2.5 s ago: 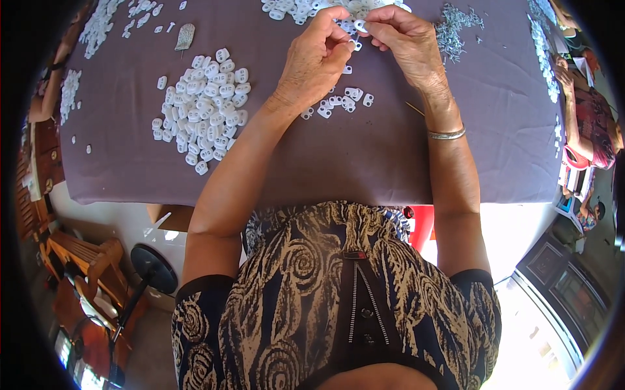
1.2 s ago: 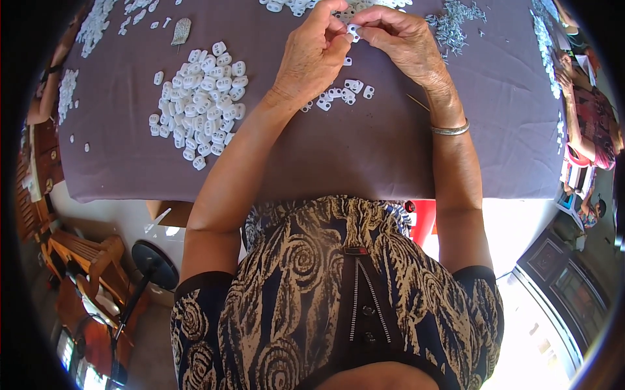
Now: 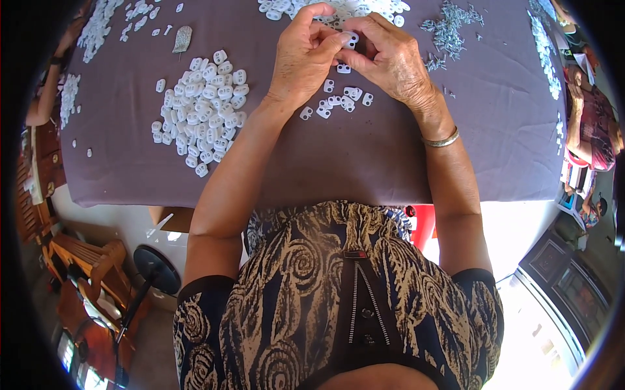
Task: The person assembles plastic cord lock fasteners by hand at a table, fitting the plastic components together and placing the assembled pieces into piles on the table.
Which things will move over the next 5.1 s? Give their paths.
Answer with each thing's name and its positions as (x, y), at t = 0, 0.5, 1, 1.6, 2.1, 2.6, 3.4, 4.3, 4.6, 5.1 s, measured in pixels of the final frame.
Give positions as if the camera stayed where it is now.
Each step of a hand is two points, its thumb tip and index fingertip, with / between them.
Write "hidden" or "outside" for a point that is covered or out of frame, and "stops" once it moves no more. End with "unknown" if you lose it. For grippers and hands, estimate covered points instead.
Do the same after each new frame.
white two-hole plastic plate: (306, 113) (306, 113) (306, 113) (306, 113) (309, 98) (328, 74) (362, 37) (347, 44) (335, 33) (329, 28)
bunch of white two-hole plastic plates: (348, 98) (348, 98) (348, 98) (344, 74) (360, 67) stops
left hand: (346, 37)/(336, 13) (342, 39)/(345, 17) (309, 7)/(318, 1) (227, 74)/(228, 66) (308, 102)/(314, 81) (296, 55)/(303, 41) (357, 48)/(354, 34) (341, 46)/(346, 38) (334, 38)/(336, 29) (325, 34)/(327, 24)
right hand: (343, 50)/(345, 27) (339, 53)/(355, 49) (368, 25)/(376, 23) (348, 75)/(344, 64) (381, 57)/(381, 52) (336, 70)/(333, 61) (368, 35)/(362, 32) (361, 45)/(356, 45) (424, 20)/(423, 16) (430, 41)/(430, 36)

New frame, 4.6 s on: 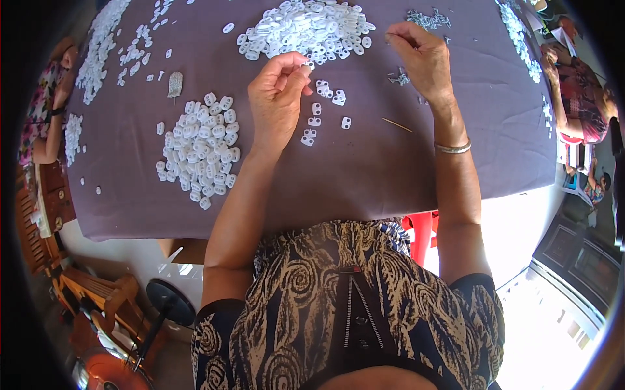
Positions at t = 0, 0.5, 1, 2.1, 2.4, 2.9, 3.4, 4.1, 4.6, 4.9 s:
white two-hole plastic plate: (309, 65) (303, 61) (310, 67) (328, 76) stops
white oval plastic cap: hidden hidden hidden hidden hidden hidden hidden (369, 42) (365, 33) (332, 57)
left hand: (309, 70)/(309, 61) (300, 67)/(301, 58) (310, 68)/(300, 53) (326, 79)/(316, 53) (326, 79)/(316, 54) (325, 80)/(314, 56) (321, 80)/(307, 57) (323, 79)/(312, 59) (324, 79)/(312, 58) (328, 80)/(315, 56)
right hand: (390, 36)/(389, 33) (400, 55)/(400, 51) (380, 61)/(385, 61) (326, 63)/(320, 62) (328, 61)/(323, 62) (323, 67)/(323, 68) (319, 68)/(323, 69) (371, 46)/(368, 38) (372, 39)/(368, 31) (342, 55)/(335, 50)

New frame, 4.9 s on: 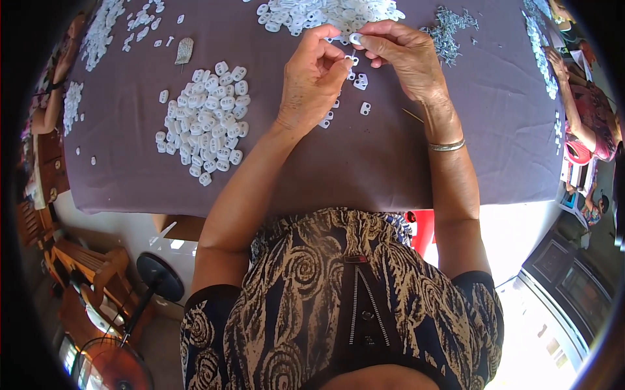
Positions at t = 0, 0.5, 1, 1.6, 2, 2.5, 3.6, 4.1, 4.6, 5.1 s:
white oval plastic cap: (356, 39) (351, 44) (350, 46) (346, 51) (346, 51) (347, 52) (346, 55) (337, 54) (329, 52) hidden
left hand: (350, 62)/(339, 36) (349, 64)/(338, 36) (349, 62)/(338, 35) (346, 61)/(337, 34) (343, 59)/(338, 36) (342, 50)/(340, 34) (338, 51)/(345, 33) (334, 57)/(344, 37) (318, 50)/(331, 36) (204, 104)/(205, 90)
right hand: (368, 39)/(361, 32) (362, 41)/(356, 37) (360, 44)/(354, 40) (355, 57)/(351, 52) (347, 66)/(346, 47) (343, 63)/(341, 44) (336, 73)/(340, 47) (330, 73)/(350, 62) (340, 58)/(353, 50) (390, 41)/(394, 34)

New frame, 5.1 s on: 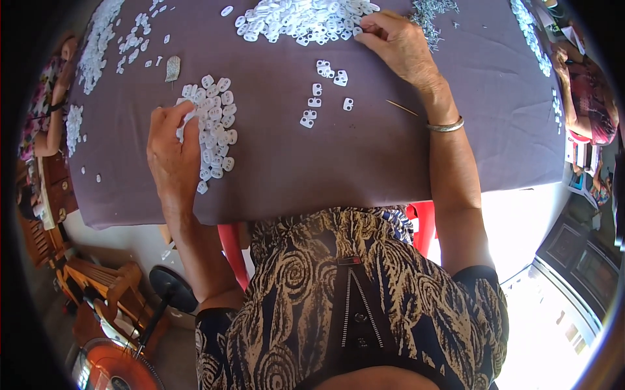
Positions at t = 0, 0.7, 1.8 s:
left hand: (193, 116)/(192, 103) (293, 51)/(292, 42) (320, 60)/(314, 39)
right hand: (368, 34)/(371, 27) (350, 55)/(349, 48) (331, 43)/(325, 41)

